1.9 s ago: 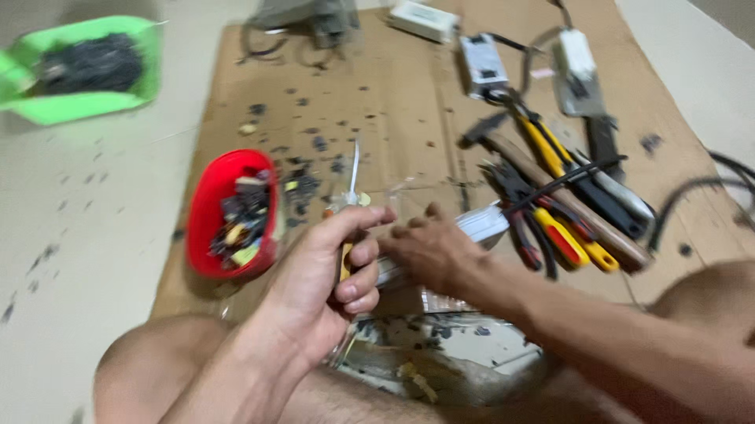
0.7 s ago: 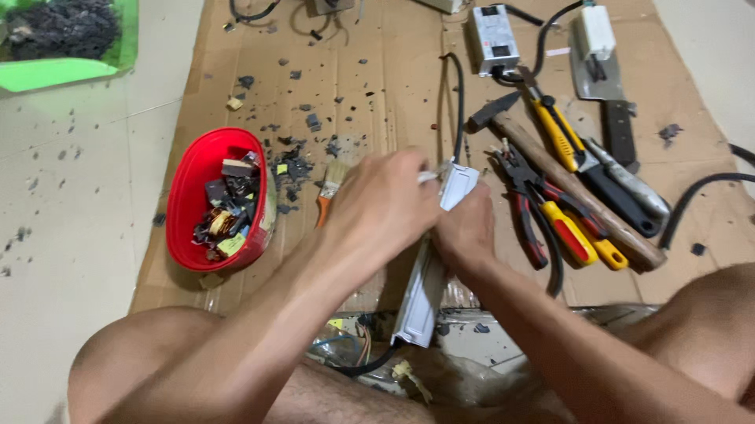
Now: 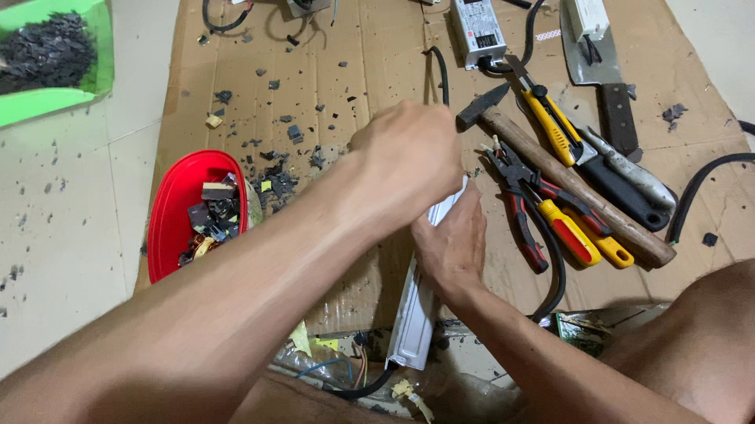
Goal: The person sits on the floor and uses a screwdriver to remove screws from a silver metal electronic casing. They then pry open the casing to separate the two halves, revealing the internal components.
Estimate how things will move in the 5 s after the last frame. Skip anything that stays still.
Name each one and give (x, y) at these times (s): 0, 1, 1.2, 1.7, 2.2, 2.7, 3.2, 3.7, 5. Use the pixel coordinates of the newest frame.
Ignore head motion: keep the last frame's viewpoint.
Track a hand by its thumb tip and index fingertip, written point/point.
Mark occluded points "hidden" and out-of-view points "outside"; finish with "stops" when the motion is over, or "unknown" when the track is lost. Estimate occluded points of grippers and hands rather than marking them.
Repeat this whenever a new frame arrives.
left hand: (434, 188)/(430, 196) (434, 181)/(437, 198) (439, 152)/(436, 157) (423, 227)/(430, 228) (460, 220)/(449, 231) (475, 216)/(446, 235) (458, 212)/(447, 237) (451, 211)/(449, 217) (429, 180)/(435, 195)
right hand: (424, 213)/(460, 191) (421, 215)/(455, 190) (422, 214)/(461, 191) (420, 213)/(458, 191) (422, 233)/(463, 204) (431, 197)/(455, 188) (439, 210)/(462, 191) (413, 223)/(453, 193) (397, 232)/(463, 185)

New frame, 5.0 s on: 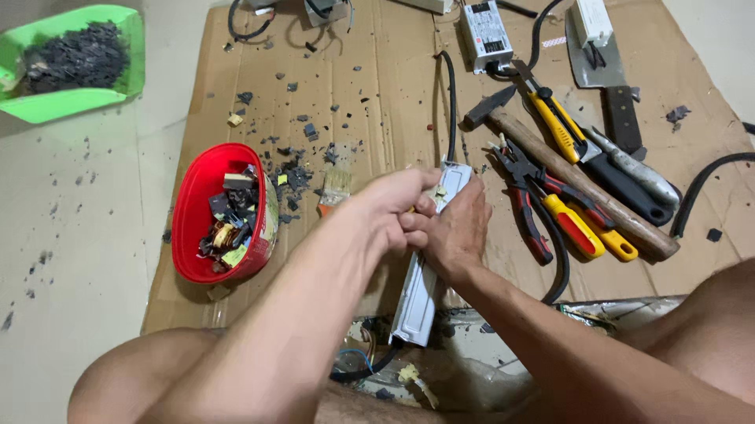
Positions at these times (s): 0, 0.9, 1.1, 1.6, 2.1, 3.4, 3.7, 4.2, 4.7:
silver metal electronic casing: (426, 257) (426, 257) (428, 257) (439, 284) (427, 249) (429, 201) (443, 215) (448, 260) (438, 254)
screwdriver with yellow and clear handle: (419, 205) (416, 203) (401, 214) (358, 244) (304, 283) (312, 329) (308, 328) (311, 327) (343, 280)
left hand: (435, 174)/(441, 190) (433, 176)/(434, 202) (448, 181)/(446, 197) (483, 236)/(477, 245) (316, 294)/(326, 290) (327, 335)/(332, 330) (326, 335)/(330, 328) (327, 334)/(329, 327) (355, 302)/(364, 309)
right hand: (404, 226)/(467, 183) (417, 214)/(465, 184) (423, 224)/(462, 192) (408, 251)/(450, 213) (418, 266)/(439, 249) (433, 240)/(458, 187) (420, 261)/(460, 204) (469, 261)/(446, 244) (425, 284)/(461, 266)

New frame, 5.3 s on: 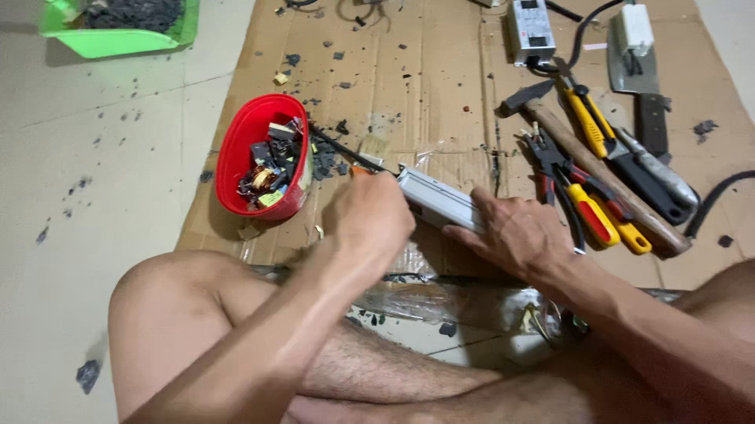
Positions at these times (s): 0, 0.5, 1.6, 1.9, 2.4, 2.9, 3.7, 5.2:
silver metal electronic casing: (470, 212) (470, 212) (472, 211) (468, 211) (468, 210) (469, 212) (469, 211) (457, 231)
screwdriver with yellow and clear handle: (388, 206) (392, 196) (401, 187) (393, 191) (402, 197) hidden hidden (367, 221)
left hand: (390, 230)/(390, 235) (403, 222)/(400, 235) (400, 197)/(415, 216) (402, 225)/(390, 226) (396, 195)/(408, 217) (402, 194)/(415, 214) (402, 198)/(411, 223) (367, 246)/(361, 253)
right hand: (453, 239)/(483, 223) (457, 238)/(482, 221) (461, 243)/(483, 225) (456, 241)/(481, 220) (455, 236)/(483, 223) (456, 240)/(481, 224) (458, 234)/(480, 221) (449, 265)/(472, 236)

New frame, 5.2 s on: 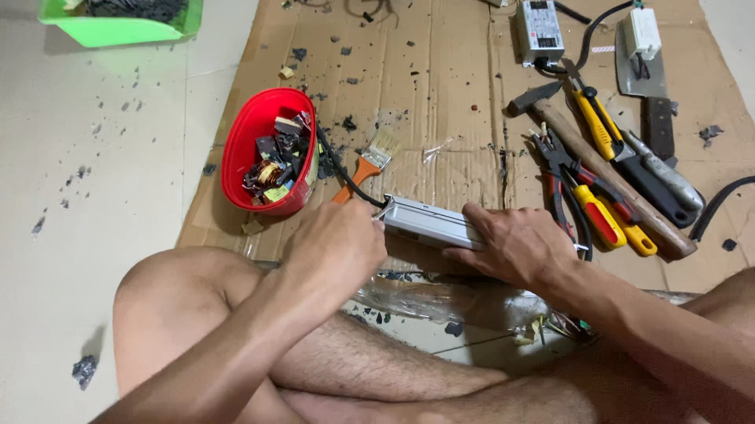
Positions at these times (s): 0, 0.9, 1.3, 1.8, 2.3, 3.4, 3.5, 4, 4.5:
screwdriver with yellow and clear handle: (377, 217) (385, 220) (382, 224) (381, 230) (391, 227) (402, 234) (403, 236) (413, 241) (417, 241)
left hand: (377, 242)/(370, 249) (390, 245)/(383, 248) (394, 253)/(388, 262) (395, 238)/(393, 254) (395, 236)/(396, 242) (413, 234)/(416, 253) (415, 238)/(415, 255) (427, 241)/(430, 259) (432, 248)/(436, 261)

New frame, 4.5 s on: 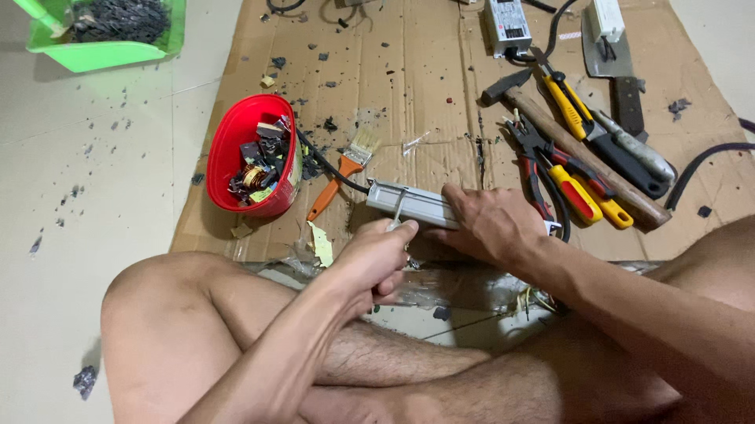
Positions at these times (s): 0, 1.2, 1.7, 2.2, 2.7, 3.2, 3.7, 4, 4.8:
screwdriver with yellow and clear handle: (393, 225) (401, 222) (408, 216) (404, 228) (385, 217) (372, 225) (386, 221) (390, 212) (391, 215)
left hand: (407, 230)/(414, 244) (414, 222)/(424, 236) (424, 217)/(430, 234) (421, 239)/(418, 251) (359, 256)/(370, 240) (376, 236)/(373, 240) (388, 245)/(376, 247) (400, 232)/(393, 259) (390, 224)/(399, 248)
right hand: (443, 240)/(457, 212) (444, 243)/(460, 214) (442, 239)/(461, 214) (467, 249)/(487, 212) (455, 251)/(476, 219) (450, 251)/(474, 221) (447, 248)/(473, 223) (453, 244)/(471, 218) (455, 244)/(472, 218)

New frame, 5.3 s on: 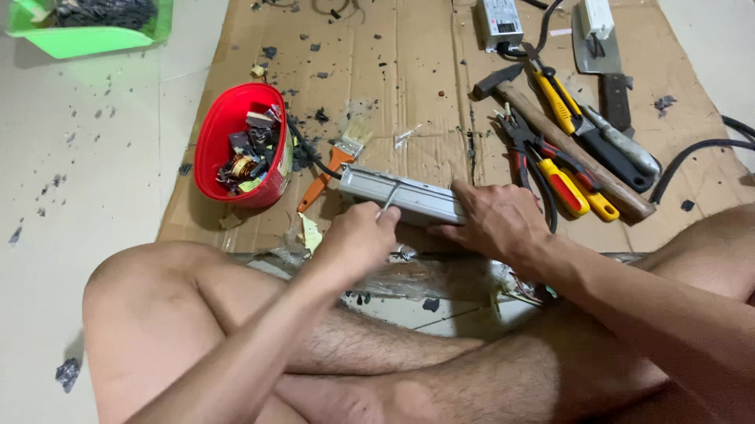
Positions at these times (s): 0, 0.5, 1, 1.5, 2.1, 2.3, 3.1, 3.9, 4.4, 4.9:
screwdriver with yellow and clear handle: (382, 212) (389, 212) (395, 215) (399, 213) (405, 215) (402, 220) (409, 221) (415, 216) (419, 217) (422, 227)
left hand: (403, 220)/(390, 242) (401, 238)/(382, 234) (397, 244)/(382, 240) (402, 242)/(389, 236) (409, 250)/(391, 238) (414, 223)/(416, 246) (426, 246)/(413, 254) (413, 240)/(397, 235) (434, 251)/(415, 240) (435, 230)/(437, 257)

